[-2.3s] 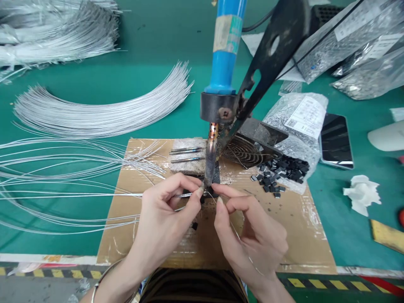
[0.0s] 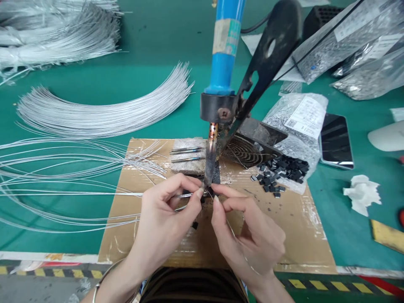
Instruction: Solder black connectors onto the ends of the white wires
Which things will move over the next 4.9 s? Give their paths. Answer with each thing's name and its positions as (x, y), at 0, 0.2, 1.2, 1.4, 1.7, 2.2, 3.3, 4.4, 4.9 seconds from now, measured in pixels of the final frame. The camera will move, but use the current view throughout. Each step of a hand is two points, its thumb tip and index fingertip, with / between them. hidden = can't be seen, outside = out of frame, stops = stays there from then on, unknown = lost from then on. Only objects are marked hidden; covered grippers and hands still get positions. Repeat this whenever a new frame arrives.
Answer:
thin solder wire: (237, 241) (237, 241) (237, 243) (237, 243) (237, 243) (237, 243) (240, 245) (278, 225) (274, 226)
white wires with black connector: (120, 193) (120, 193) (118, 193) (118, 193) (118, 193) (117, 193) (118, 195) (98, 224) (98, 224)
left hand: (204, 194)/(204, 200) (204, 193)/(204, 199) (203, 192)/(203, 200) (203, 192)/(204, 199) (203, 193)/(204, 199) (203, 195)/(204, 202) (202, 195)/(204, 202) (158, 201)/(162, 202) (107, 162)/(122, 163)
right hand: (219, 201)/(218, 213) (218, 202)/(217, 213) (218, 201)/(217, 213) (218, 200)/(218, 212) (218, 200)/(217, 213) (218, 200)/(217, 214) (222, 201)/(222, 209) (289, 219)/(256, 217) (280, 216)/(255, 217)

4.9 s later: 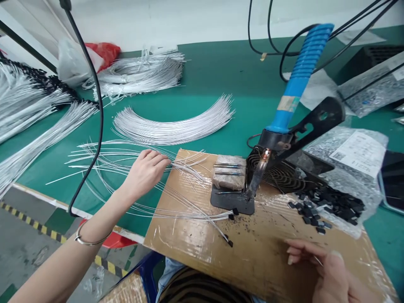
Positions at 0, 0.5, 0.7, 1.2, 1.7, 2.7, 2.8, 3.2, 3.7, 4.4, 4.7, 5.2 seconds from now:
thin solder wire: (319, 262) (313, 256) (332, 298) (270, 268) (272, 283) (329, 250) (331, 253) (342, 270) (302, 268) (291, 263) (295, 261) (293, 258)
small bunch of white wires: (123, 167) (117, 168) (113, 172) (129, 185) (141, 187) (159, 183) (160, 182) (160, 180) (162, 179) (165, 179) stops
small black connector: hidden hidden hidden hidden hidden (299, 209) (301, 210) (296, 220) (262, 237) (252, 236) (255, 235) (253, 231)
left hand: (165, 162)/(173, 165) (160, 164)/(166, 164) (161, 178)/(168, 179) (166, 212)/(181, 209) (209, 252)/(228, 244) (231, 229)/(234, 233) (230, 228)/(232, 232) (228, 226)/(228, 230) (230, 226)/(232, 229) (234, 225)/(238, 231) (234, 223)/(233, 228) (235, 221)/(235, 227)
right hand: (327, 250)/(292, 247) (313, 246)/(288, 244) (300, 249)/(281, 245) (231, 237)/(236, 260) (234, 251)/(235, 270) (297, 206)/(295, 210) (299, 209)/(297, 211) (298, 222)/(292, 218) (263, 235)/(260, 239) (252, 232)/(250, 238) (256, 230)/(253, 232) (255, 227)/(252, 229)

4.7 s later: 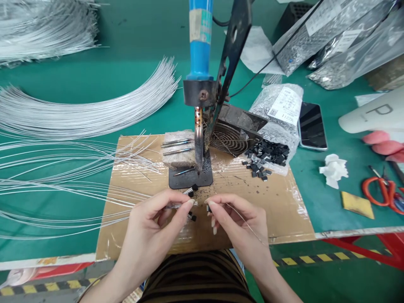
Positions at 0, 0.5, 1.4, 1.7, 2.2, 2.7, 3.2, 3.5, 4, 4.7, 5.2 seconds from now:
thin solder wire: (241, 217) (239, 216) (239, 214) (239, 215) (238, 215) (238, 215) (238, 216) (239, 217) (236, 208) (231, 205) (231, 204)
small bunch of white wires: (74, 186) (74, 185) (79, 183) (80, 183) (79, 183) (78, 184) (78, 183) (78, 184) (76, 176) (79, 168) (80, 166)
small black connector: (208, 208) (205, 205) (202, 202) (201, 202) (201, 203) (200, 202) (200, 202) (201, 202) (200, 187) (198, 178) (198, 176)
left hand: (189, 203)/(190, 208) (189, 202)/(191, 207) (194, 201)/(196, 207) (198, 202)/(200, 209) (197, 203)/(199, 211) (195, 203)/(200, 211) (196, 203)/(201, 212) (197, 201)/(201, 212) (194, 189)/(194, 197) (194, 177)/(194, 184) (196, 173)/(196, 180)
right hand: (209, 203)/(207, 205) (207, 200)/(204, 203) (205, 199)/(200, 199) (203, 199)/(199, 200) (204, 201)/(198, 203) (204, 200)/(199, 203) (203, 203)/(198, 202) (205, 201)/(199, 198) (225, 193)/(221, 196) (211, 188)/(215, 197) (213, 188)/(219, 197)

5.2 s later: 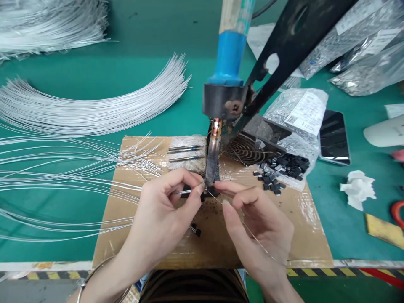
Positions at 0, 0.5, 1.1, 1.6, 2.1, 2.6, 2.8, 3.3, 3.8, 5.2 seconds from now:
thin solder wire: (245, 227) (246, 228) (245, 230) (242, 232) (239, 234) (239, 234) stops
small bunch of white wires: (76, 177) (75, 177) (72, 178) (71, 178) (68, 180) (67, 180) (66, 180) (63, 181) stops
right hand: (223, 204)/(231, 217) (224, 206)/(231, 219) (224, 205)/(231, 219) (221, 208)/(228, 220) (220, 211)/(225, 221) (220, 212)/(225, 221) (221, 213)/(226, 222) (221, 211)/(225, 221) (221, 209)/(225, 220) (220, 208)/(222, 217)

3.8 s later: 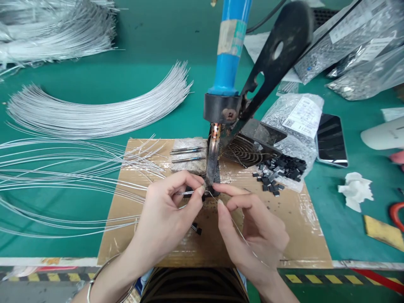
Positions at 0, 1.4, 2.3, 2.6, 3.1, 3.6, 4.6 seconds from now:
thin solder wire: (239, 232) (239, 233) (239, 233) (239, 233) (239, 235) (239, 235) (253, 233)
left hand: (204, 190)/(204, 196) (203, 190)/(205, 197) (203, 192)/(205, 201) (203, 191)/(205, 199) (202, 191)/(204, 199) (202, 194)/(204, 201) (200, 195)/(202, 204)
right hand: (221, 207)/(224, 216) (220, 206)/(221, 213) (218, 207)/(221, 214) (219, 206)/(221, 213) (217, 206)/(219, 212) (218, 205)/(219, 211) (231, 199)/(228, 197)

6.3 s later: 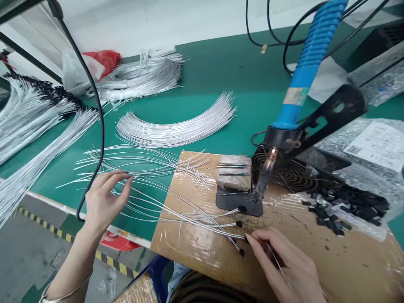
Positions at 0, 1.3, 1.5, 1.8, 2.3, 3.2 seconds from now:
thin solder wire: (279, 266) (285, 269) (289, 273) (297, 276) (302, 285) (278, 274)
small black connector: (246, 237) (239, 247) (239, 247) (239, 247) (239, 247) hidden
small bunch of white wires: hidden (125, 172) (126, 173) (125, 173) (126, 175) (137, 185)
left hand: (132, 179)/(133, 179) (165, 166)/(174, 163) (165, 168)/(174, 167) (168, 171)/(175, 171) (170, 171)/(176, 172) unknown
right hand: (251, 238)/(252, 247) (258, 238)/(257, 246) (260, 240)/(259, 248) (266, 242)/(264, 249) (268, 244)/(266, 253) (231, 239)/(240, 260)

